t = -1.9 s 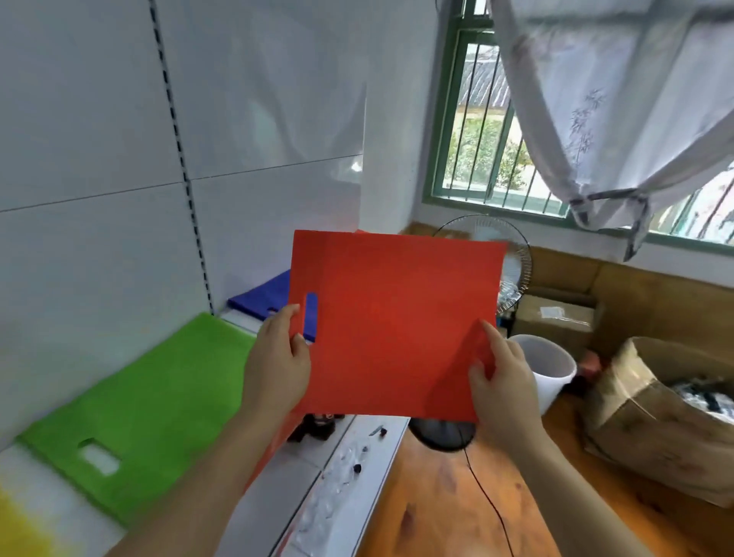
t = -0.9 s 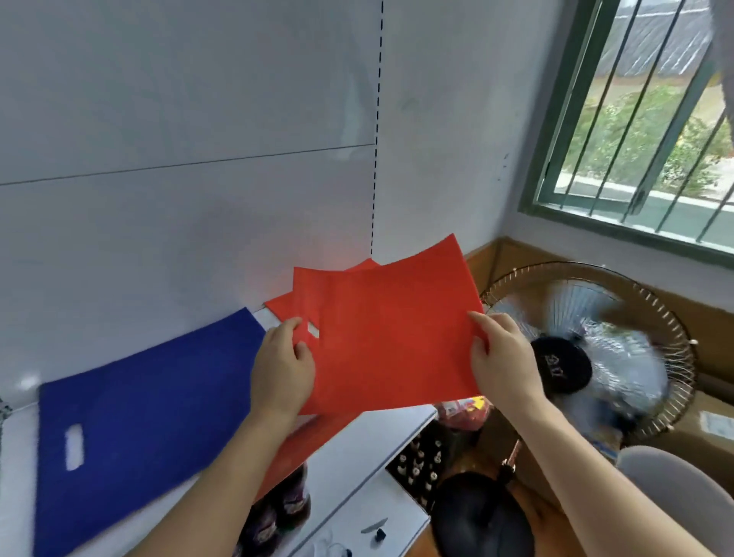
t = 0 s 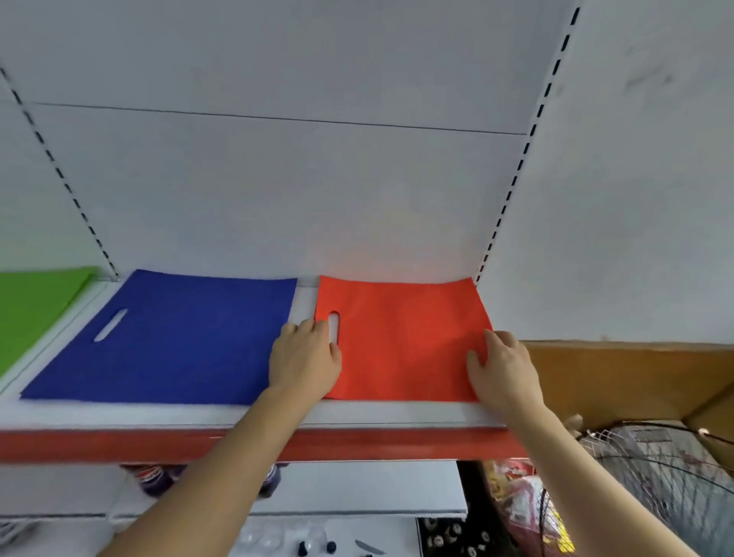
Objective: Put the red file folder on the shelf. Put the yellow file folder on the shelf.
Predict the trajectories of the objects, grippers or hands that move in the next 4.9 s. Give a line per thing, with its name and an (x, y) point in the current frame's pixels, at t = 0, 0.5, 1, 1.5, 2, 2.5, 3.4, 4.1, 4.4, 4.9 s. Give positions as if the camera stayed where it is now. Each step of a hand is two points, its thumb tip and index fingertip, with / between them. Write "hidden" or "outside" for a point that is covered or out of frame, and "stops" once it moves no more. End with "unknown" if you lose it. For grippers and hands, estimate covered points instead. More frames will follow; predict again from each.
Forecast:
left hand: (330, 343)/(322, 339) (332, 341)/(316, 332) (175, 358)/(131, 328) outside outside outside outside outside outside outside
right hand: (475, 357)/(486, 349) (449, 347)/(481, 325) (237, 356)/(268, 304) outside outside outside outside outside outside outside

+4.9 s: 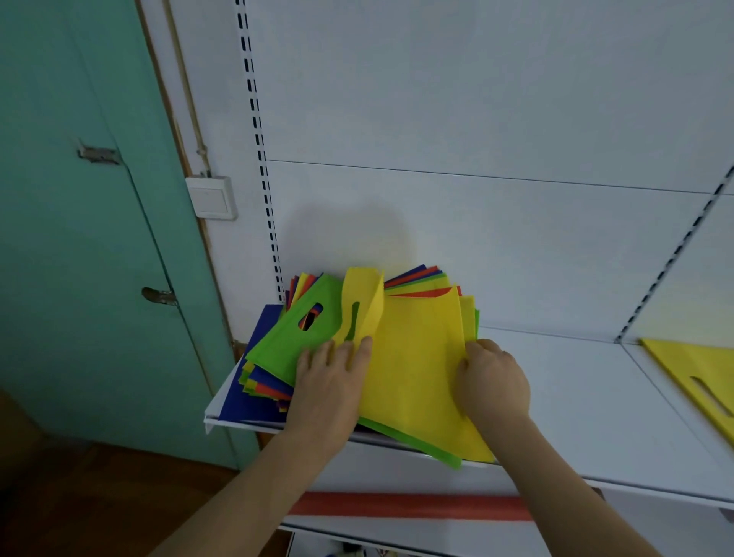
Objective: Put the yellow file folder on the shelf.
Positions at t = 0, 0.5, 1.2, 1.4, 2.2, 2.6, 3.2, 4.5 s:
yellow file folder: (411, 362) (412, 366) (418, 338) (422, 337) (435, 362) (426, 355) (380, 360) (417, 285)
left hand: (350, 384)/(366, 334) (383, 337)/(345, 327) (362, 323)/(351, 333) (359, 328)/(350, 331) (396, 321)/(390, 297) (370, 310)/(351, 284) (322, 308)/(308, 310) (325, 285)/(331, 278)
right hand: (473, 363)/(467, 367) (472, 364)/(463, 355) (488, 326)/(489, 300) (501, 321)/(493, 299) (501, 374)/(498, 373) (511, 371)/(510, 364) (470, 363)/(472, 359) (515, 317)/(521, 303)

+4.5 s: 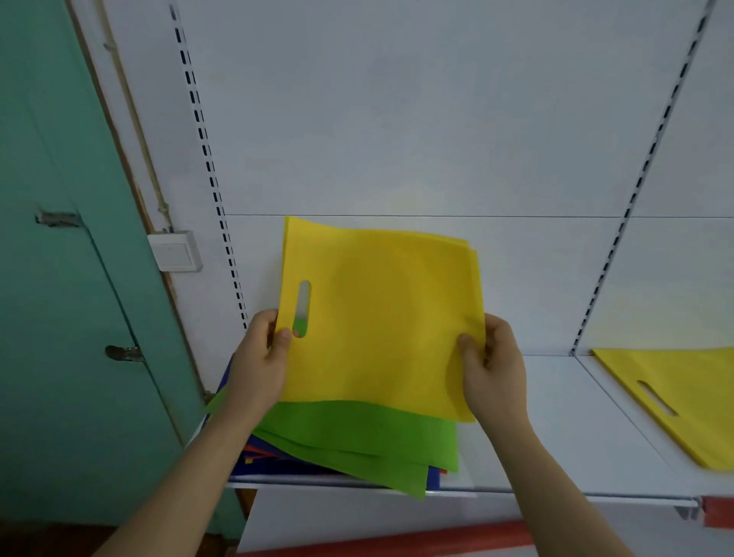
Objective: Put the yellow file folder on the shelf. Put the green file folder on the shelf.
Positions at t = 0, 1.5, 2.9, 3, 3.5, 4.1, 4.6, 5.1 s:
yellow file folder: (378, 319) outside (639, 386) stops
green file folder: (361, 434) (361, 434) (361, 434) (361, 434) (361, 434) (362, 390) (371, 408) (380, 405)
left hand: (286, 330)/(292, 322) (662, 400)/(654, 383) (631, 415)/(580, 387) (598, 423)/(549, 395) (423, 450)/(373, 427) (359, 416)/(305, 401) (337, 416)/(294, 386) (331, 424)/(340, 389)
right hand: (467, 343)/(470, 329) outside (715, 412)/(694, 377) (677, 420)/(656, 381) (482, 439)/(479, 398) (434, 378)/(434, 356) (451, 409)/(461, 418) (476, 418)/(474, 407)

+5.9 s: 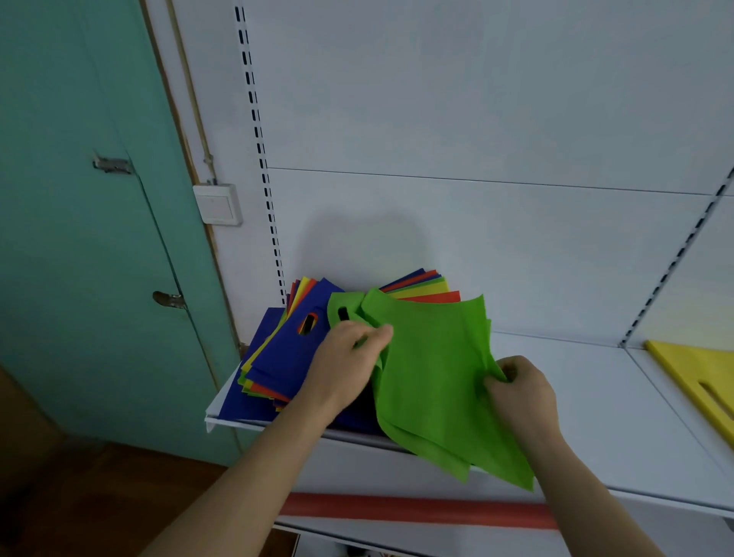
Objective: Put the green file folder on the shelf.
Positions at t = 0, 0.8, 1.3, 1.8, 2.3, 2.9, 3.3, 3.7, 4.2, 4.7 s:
green file folder: (434, 377) (440, 353) (500, 302) (462, 299) (529, 330) outside outside outside outside outside
left hand: (389, 329)/(383, 344) (374, 346)/(346, 334) (383, 289)/(381, 278) (362, 315)/(370, 316) (391, 301)/(402, 317) outside outside outside outside outside
right hand: (491, 385)/(492, 378) (515, 343)/(525, 311) (599, 321)/(594, 312) (535, 349)/(539, 342) (654, 399)/(712, 389) outside outside outside outside outside

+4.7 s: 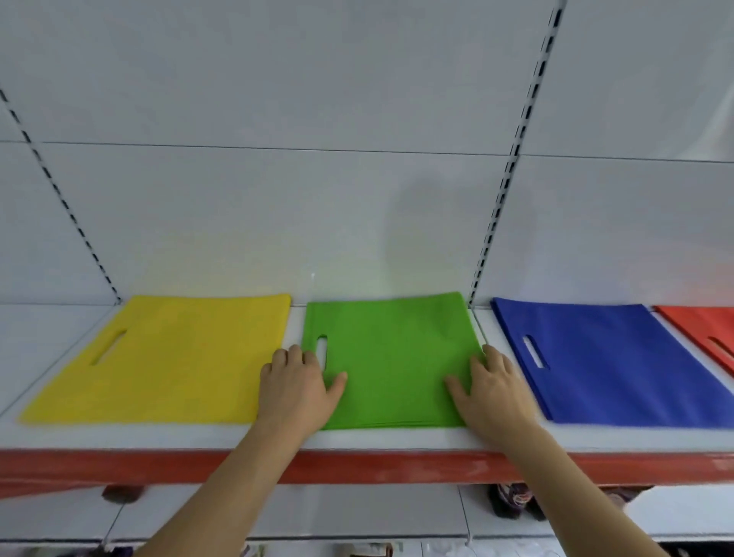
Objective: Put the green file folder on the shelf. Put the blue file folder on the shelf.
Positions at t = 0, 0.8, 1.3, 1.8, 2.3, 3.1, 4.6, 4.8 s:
left hand: (342, 371)/(309, 364) (154, 394)/(117, 367) outside outside outside outside outside outside
right hand: (448, 378)/(473, 368) (233, 392)/(269, 343) outside outside outside outside outside outside

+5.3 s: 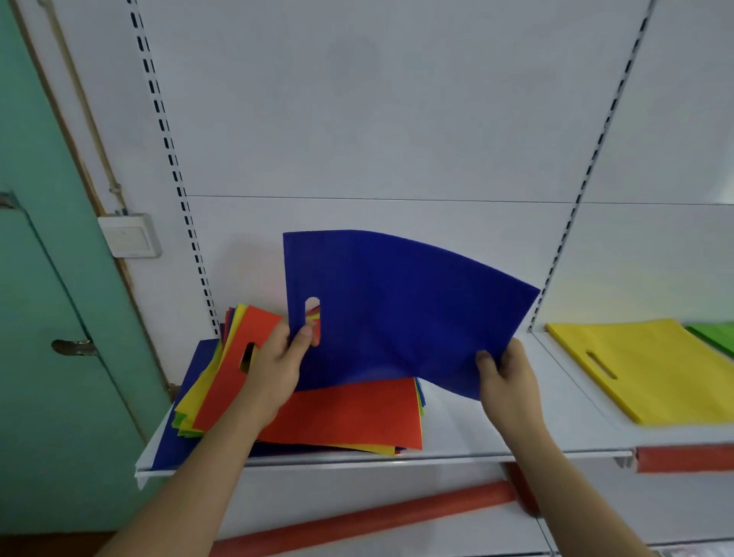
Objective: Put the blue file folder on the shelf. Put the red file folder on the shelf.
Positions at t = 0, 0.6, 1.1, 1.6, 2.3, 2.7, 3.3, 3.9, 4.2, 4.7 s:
blue file folder: (401, 316) (606, 378) outside outside outside outside outside outside outside hidden
left hand: (305, 326)/(317, 340) (475, 347)/(480, 340) outside outside outside outside outside outside outside outside
right hand: (482, 356)/(484, 347) outside outside outside outside outside outside outside outside outside

